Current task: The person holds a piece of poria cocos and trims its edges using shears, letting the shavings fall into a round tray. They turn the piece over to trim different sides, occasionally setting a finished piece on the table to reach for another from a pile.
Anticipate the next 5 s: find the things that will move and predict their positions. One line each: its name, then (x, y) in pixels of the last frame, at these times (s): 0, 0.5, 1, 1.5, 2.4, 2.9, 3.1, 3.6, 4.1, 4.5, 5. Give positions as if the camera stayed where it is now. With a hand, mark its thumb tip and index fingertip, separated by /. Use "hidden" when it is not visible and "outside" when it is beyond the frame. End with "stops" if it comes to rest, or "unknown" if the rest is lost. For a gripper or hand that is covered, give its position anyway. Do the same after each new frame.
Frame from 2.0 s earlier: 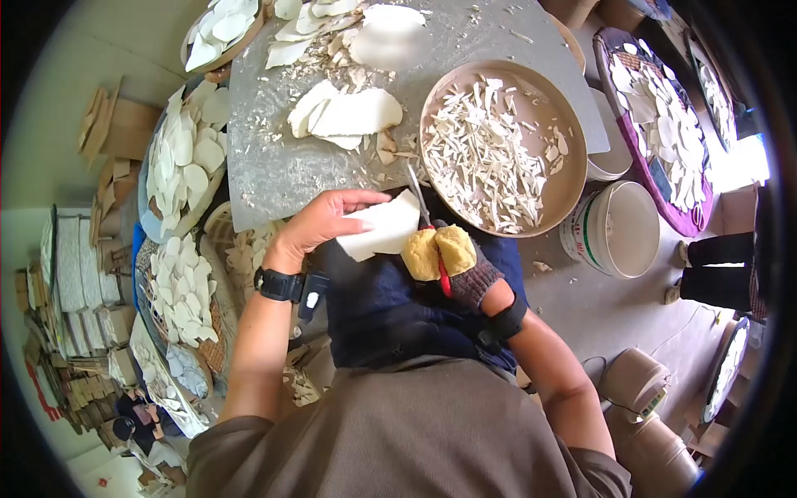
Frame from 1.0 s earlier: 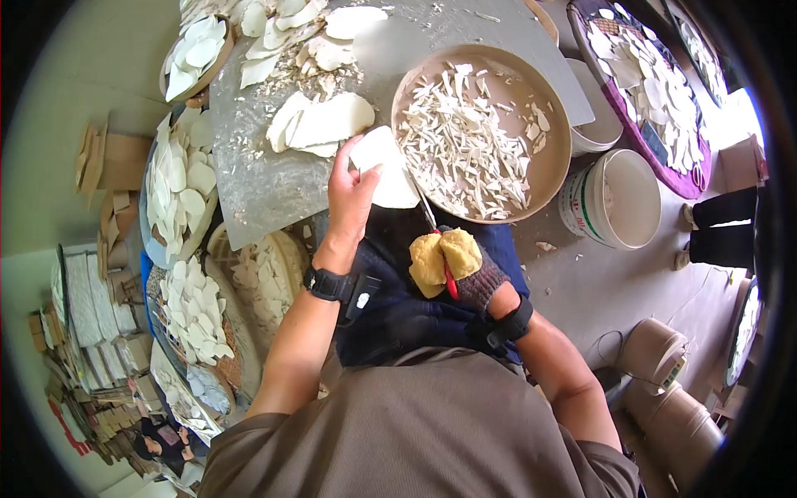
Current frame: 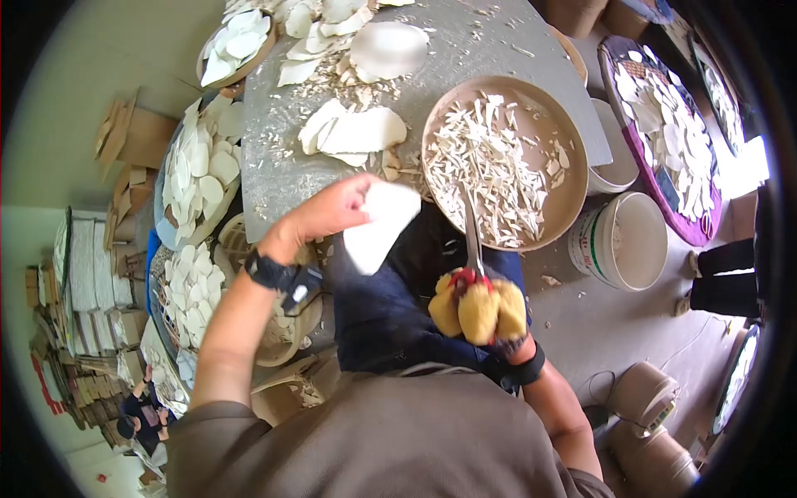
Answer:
red shears with yellow padded handles: (476, 271) (426, 290) (420, 279) (431, 239) (440, 250) (447, 260) (456, 263) (458, 245) (458, 245) (453, 246) (447, 247)
large white poria slice: (365, 131) (362, 133) (346, 109) (372, 187) (384, 186) (395, 201) (401, 207) (411, 212) (412, 214) (406, 217) (397, 214)
left hand: (377, 213)/(389, 191) (391, 145)/(403, 111) (331, 129)/(335, 119) (371, 198)/(350, 169) (383, 204)/(384, 181) (396, 202)/(400, 198) (400, 200)/(404, 193) (407, 226)/(393, 192) (407, 220)/(396, 183) (398, 223)/(394, 186) (388, 222)/(388, 185)
right hand: (475, 290)/(458, 282) (432, 300)/(417, 299) (424, 294)/(420, 288) (421, 275)/(414, 260) (434, 286)/(429, 270) (453, 281)/(438, 274) (449, 292)/(446, 281) (442, 272)/(444, 260) (444, 273)/(443, 259) (442, 272)/(440, 261) (438, 272)/(436, 265)

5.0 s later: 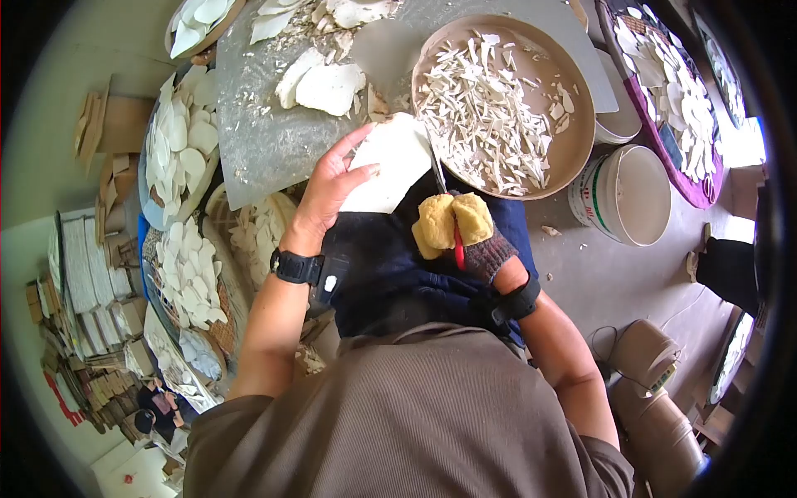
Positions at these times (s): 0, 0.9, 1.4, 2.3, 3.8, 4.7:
red shears with yellow padded handles: (446, 197) (452, 193) (434, 190) (436, 187) (443, 197) (419, 305)
large white poria slice: (389, 163) (381, 158) (366, 135) (381, 128) (417, 139) (484, 154)
left hand: (379, 171)/(376, 131) (346, 167)/(341, 137) (369, 145)/(333, 123) (387, 141)/(338, 110) (402, 149)/(402, 124) (520, 137)/(531, 105)
right hand: (437, 225)/(436, 217) (437, 219)/(438, 211) (425, 224)/(425, 212) (425, 219)/(419, 206) (434, 224)/(434, 216) (424, 310)/(414, 295)

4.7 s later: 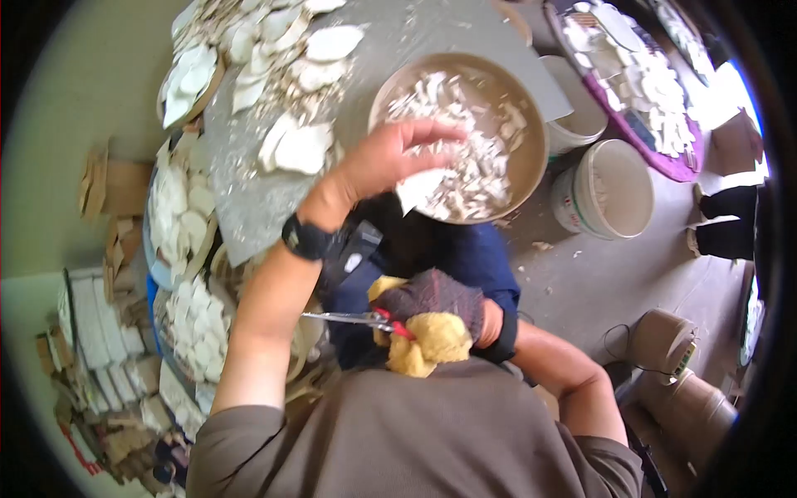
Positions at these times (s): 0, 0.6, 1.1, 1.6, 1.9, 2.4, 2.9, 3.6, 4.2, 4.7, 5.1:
red shears with yellow padded handles: (389, 326) (383, 314) (409, 229) (410, 226) (412, 229) (419, 230) (414, 232) (386, 268) (395, 258) (417, 223) (426, 220)
large white poria slice: (418, 188) (396, 146) (363, 217) (362, 186) (364, 186) (373, 192) (362, 195) hidden hidden hidden hidden
squarish white poria slice: (303, 148) (303, 148) (303, 148) (303, 148) (303, 148) (303, 148) (303, 148) (303, 148) (269, 146) (364, 201) (365, 187)
left hand: (445, 166)/(455, 135) (396, 152)/(396, 139) (350, 213)/(351, 192) (357, 192)/(346, 171) (362, 190)/(354, 169) (372, 197)/(365, 180) (350, 195)/(338, 175) (272, 194)/(266, 168) (248, 157)/(250, 151) (354, 217)/(339, 192) (352, 203)/(332, 179)
right hand: (394, 330)/(383, 318) (395, 319)/(388, 303) (404, 260)/(398, 245) (403, 264)/(401, 251) (406, 265)/(403, 251) (413, 267)/(409, 253) (412, 259)/(413, 257) (396, 307)/(386, 281) (400, 294)/(394, 273) (410, 251)/(394, 241) (412, 248)/(409, 237)

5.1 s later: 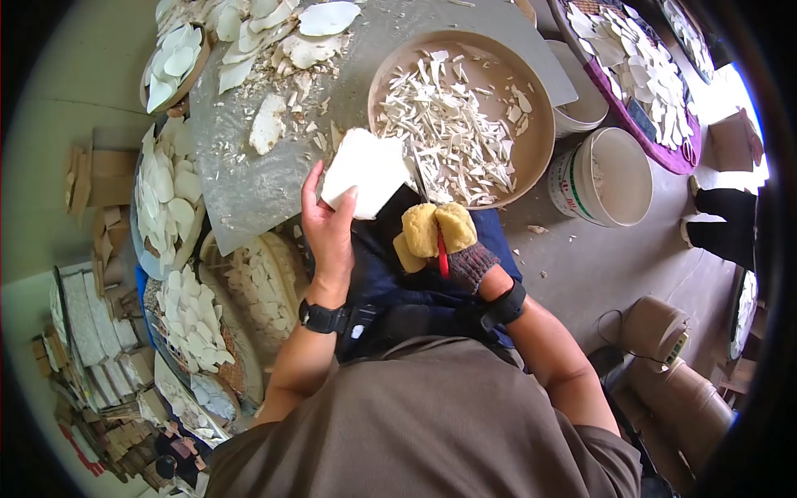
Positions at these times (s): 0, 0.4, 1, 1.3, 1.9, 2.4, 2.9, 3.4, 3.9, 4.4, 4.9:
red shears with yellow padded handles: (430, 207) (427, 207) (426, 211) (428, 213) (425, 215) (413, 216) (400, 224) (397, 219) (402, 215) (424, 211) (405, 217)
squarish white poria slice: (365, 172) (360, 164) (363, 164) (365, 168) (368, 189) (352, 185) (347, 191) (351, 199) (355, 204) (357, 174) (344, 188)
left hand: (353, 190)/(329, 163) (354, 179)/(329, 153) (355, 173)/(335, 150) (358, 177)/(340, 153) (363, 196)/(349, 163) (339, 192)/(315, 165) (341, 199)/(316, 170) (345, 207)/(320, 175) (350, 212)/(334, 169) (346, 182)/(327, 159) (331, 193)/(312, 169)
right hand: (415, 236)/(411, 224) (414, 238)/(414, 226) (417, 245)/(417, 232) (419, 248)/(420, 236) (418, 243)/(417, 236) (406, 248)/(402, 236) (397, 261)/(392, 248) (394, 256)/(386, 241) (396, 252)/(390, 237) (416, 242)/(414, 234) (402, 249)/(398, 239)

